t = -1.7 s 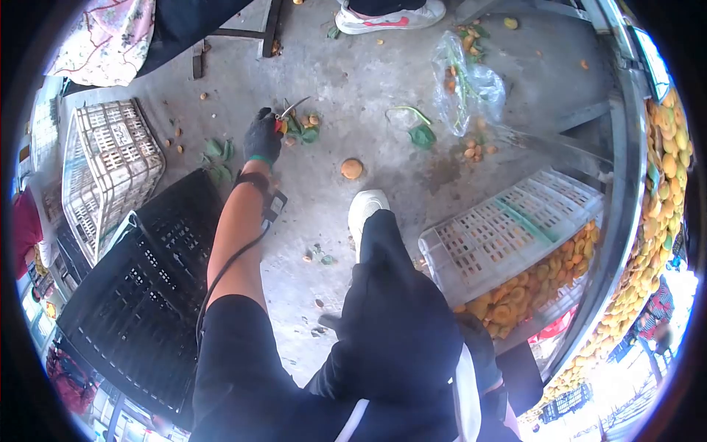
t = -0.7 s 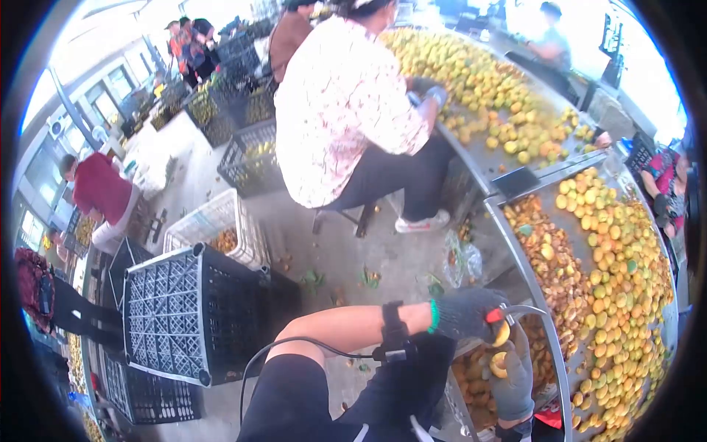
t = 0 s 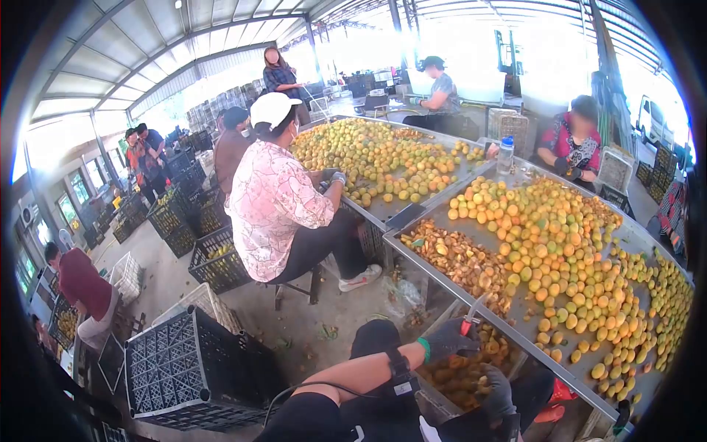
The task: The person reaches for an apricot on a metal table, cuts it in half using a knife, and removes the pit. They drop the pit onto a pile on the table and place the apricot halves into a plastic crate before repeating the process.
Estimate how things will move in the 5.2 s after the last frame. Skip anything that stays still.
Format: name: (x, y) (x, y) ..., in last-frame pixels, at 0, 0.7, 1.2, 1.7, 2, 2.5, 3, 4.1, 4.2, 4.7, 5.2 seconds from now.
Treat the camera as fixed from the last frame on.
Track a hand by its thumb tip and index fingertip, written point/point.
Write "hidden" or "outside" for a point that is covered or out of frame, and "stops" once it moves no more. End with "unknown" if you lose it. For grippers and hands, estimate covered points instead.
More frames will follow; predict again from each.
red-handled curved knife: (471, 318) (439, 334) (435, 327) (442, 345) (442, 346) (447, 347) (464, 358) (463, 349) (460, 347) (446, 325) (445, 344)
apricot half: (445, 344) (449, 391) (466, 395) (463, 399) (463, 400) (466, 401) (466, 404) (464, 403) (462, 403) (467, 400) (462, 396)
left hand: (476, 347)/(474, 340) (459, 347)/(470, 332) (449, 323)/(454, 341) (462, 344)/(459, 360) (465, 347)/(459, 360) (468, 350)/(465, 362) (489, 363)/(486, 370) (480, 350)/(477, 362) (476, 349)/(472, 361) (466, 330)/(465, 339) (467, 349)/(469, 355)
right hand: (483, 375)/(481, 368) (446, 381)/(442, 369) (484, 377)/(464, 381) (478, 383)/(456, 385) (479, 383)/(463, 382) (486, 383)/(466, 389) (488, 382)/(470, 386) (481, 394)/(466, 398) (473, 394)/(460, 395) (470, 392)/(460, 391) (481, 380)/(459, 385)

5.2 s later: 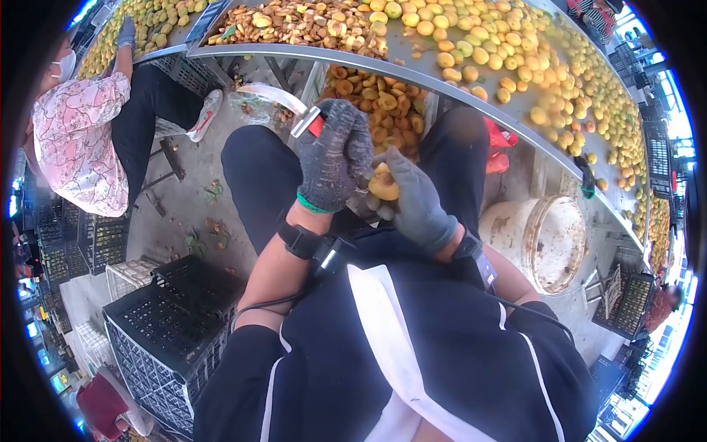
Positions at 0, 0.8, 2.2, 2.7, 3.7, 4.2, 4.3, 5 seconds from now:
red-handled curved knife: (306, 119) (330, 141) (273, 112) (338, 169) (393, 151) (373, 101) (381, 104) (403, 145)
apricot half: (384, 183) (381, 205) hidden hidden hidden hidden hidden hidden
whole yellow apricot: (538, 115) (538, 115) (538, 115) (538, 115) (418, 168) (421, 155) (417, 161) (419, 164)
left hand: (348, 110)/(357, 118) (355, 129)/(359, 145) (291, 100)/(294, 117) (349, 145)/(348, 151) (392, 160)/(386, 141) (372, 134)/(379, 132) (374, 133)/(381, 133) (396, 176)/(386, 154)
right hand: (399, 149)/(371, 169) (386, 175)/(371, 190) (381, 103)/(390, 101) (516, 95)/(518, 91) (419, 140)/(403, 127) (445, 143)/(421, 129) (434, 149)/(416, 139) (426, 144)/(417, 141)

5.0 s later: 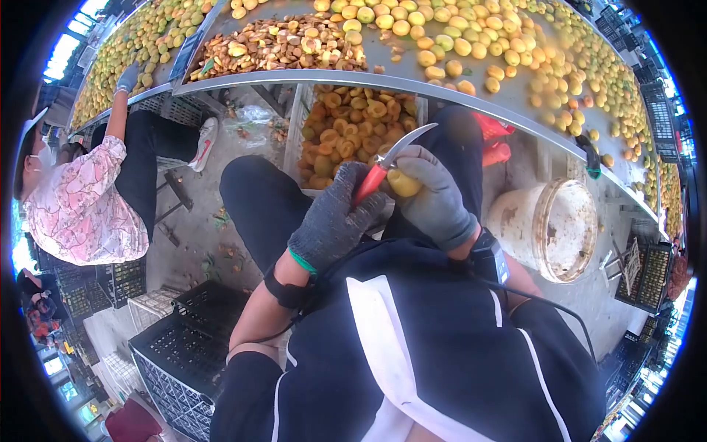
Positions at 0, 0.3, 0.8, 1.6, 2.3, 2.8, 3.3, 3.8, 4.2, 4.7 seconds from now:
red-handled curved knife: (383, 165) (387, 171) (390, 183) (393, 183) (348, 200) (349, 169) (319, 163) (363, 213) (371, 221) (374, 222)
whole yellow apricot: (404, 180) (408, 178) (410, 182) (408, 180) (371, 187) (368, 170) (412, 154) (425, 183) (420, 194) (417, 206)
left hand: (380, 198)/(368, 176) (385, 200)/(371, 182) (390, 209)/(372, 194) (391, 213)/(383, 187) (381, 213)/(387, 195) (373, 198)/(370, 179) (342, 183)/(337, 157) (375, 232)/(370, 207) (385, 233)/(371, 210) (372, 229)/(369, 215)
right hand: (406, 161)/(396, 160) (417, 150)/(401, 153) (432, 144)/(404, 155) (413, 151)/(400, 149) (381, 160)/(370, 162) (370, 167)/(357, 149) (436, 147)/(404, 125) (435, 204)/(410, 142) (411, 228)/(407, 164) (398, 239)/(404, 179)

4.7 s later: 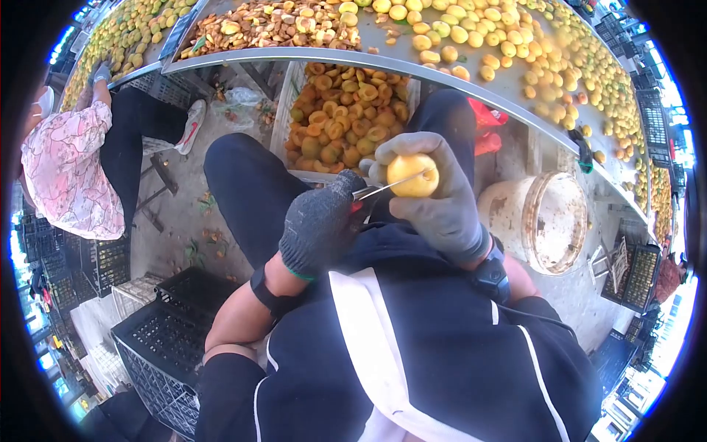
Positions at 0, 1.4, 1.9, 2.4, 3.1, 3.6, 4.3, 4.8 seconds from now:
red-handled curved knife: (363, 198) (366, 133) (364, 130) (362, 136) (350, 142) (350, 142) (347, 146) (302, 151)
whole yellow apricot: (412, 176) (388, 124) (385, 120) (378, 124) (365, 134) (365, 137) (361, 136) (401, 118)
left hand: (361, 205)/(359, 190) (373, 153)/(360, 119) (370, 152)/(356, 124) (359, 152)/(348, 135) (341, 157)/(337, 142) (338, 157)/(336, 144) (344, 164)/(342, 147) (314, 169)/(306, 156)
right hand: (391, 210)/(399, 146) (387, 128)/(372, 101) (389, 121)/(367, 106) (392, 119)/(361, 106) (369, 124)/(350, 119) (365, 129)/(348, 126) (367, 125)/(348, 124) (417, 100)/(393, 104)

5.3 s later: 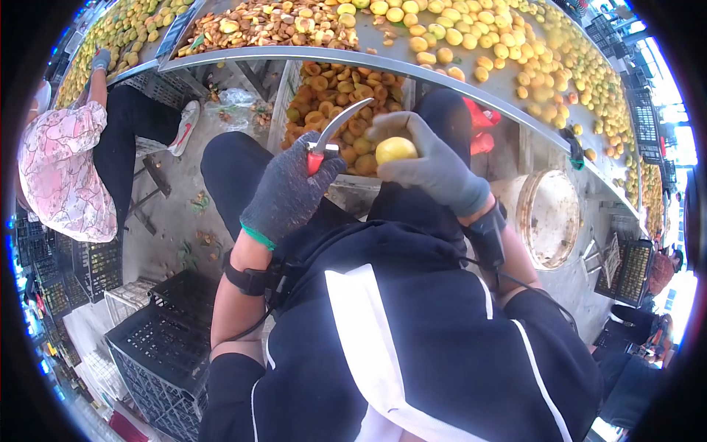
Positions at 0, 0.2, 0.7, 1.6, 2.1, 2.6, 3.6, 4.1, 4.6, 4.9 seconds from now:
red-handled curved knife: (320, 148) (331, 158) (342, 182) (347, 192) (344, 159) (266, 158) (308, 142) (345, 158) (303, 123) (263, 131)
whole yellow apricot: (395, 154) (393, 154) (397, 164) (384, 176) (371, 147) (384, 151) (349, 169) (353, 163) (357, 156) (371, 145)
left hand: (338, 165)/(328, 155) (349, 172)/(337, 157) (347, 195)/(345, 173) (354, 199)/(345, 174) (346, 170)/(342, 148) (305, 157)/(303, 145) (338, 130)/(340, 112) (369, 149)/(369, 121) (345, 113)/(353, 101) (295, 127)/(309, 120)
right hand: (386, 156)/(376, 129) (385, 175)/(377, 133) (382, 190)/(379, 139) (362, 197)/(364, 158) (361, 154)/(357, 124) (381, 152)/(360, 139) (359, 151)/(340, 136) (370, 136)/(341, 154) (361, 156)/(354, 131) (361, 171)/(372, 114)

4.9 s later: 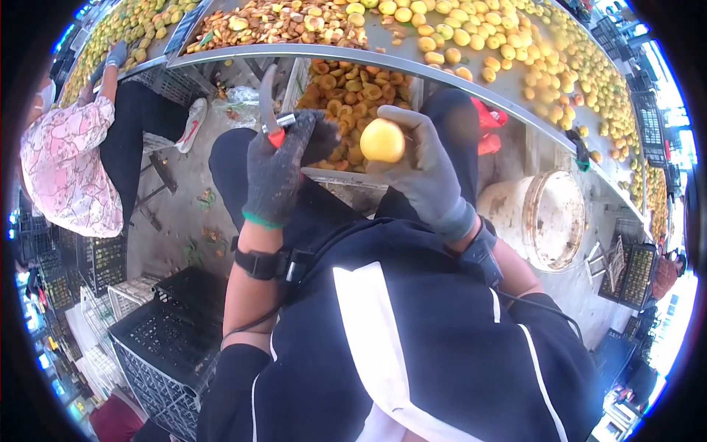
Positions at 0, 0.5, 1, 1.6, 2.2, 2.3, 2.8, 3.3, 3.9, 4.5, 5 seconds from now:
red-handled curved knife: (274, 126) (320, 156) (356, 179) (338, 164) (355, 179) (356, 181) (357, 181) (348, 190) (351, 187) (354, 159) (357, 145)
whole yellow apricot: (382, 141) (404, 155) (408, 161) (422, 150) (411, 160) (408, 165) (408, 162) (401, 168) (396, 169) (400, 136) (401, 123)
left hand: (307, 122)/(320, 116) (339, 158)/(343, 147) (357, 184)/(359, 159) (351, 165)/(348, 151) (350, 178)/(360, 159) (349, 179)/(360, 161) (348, 184)/(355, 165) (344, 186)/(354, 163) (346, 181)/(359, 156) (352, 155)/(360, 130) (359, 151)/(354, 107)
right hand: (372, 167)/(383, 111) (397, 175)/(384, 122) (384, 189)/(391, 134) (413, 177)/(405, 133) (396, 189)/(391, 131) (390, 192)/(389, 137) (386, 187)/(388, 143) (382, 195)/(378, 149) (375, 199)/(374, 146) (370, 147)/(395, 101) (397, 117)/(399, 107)

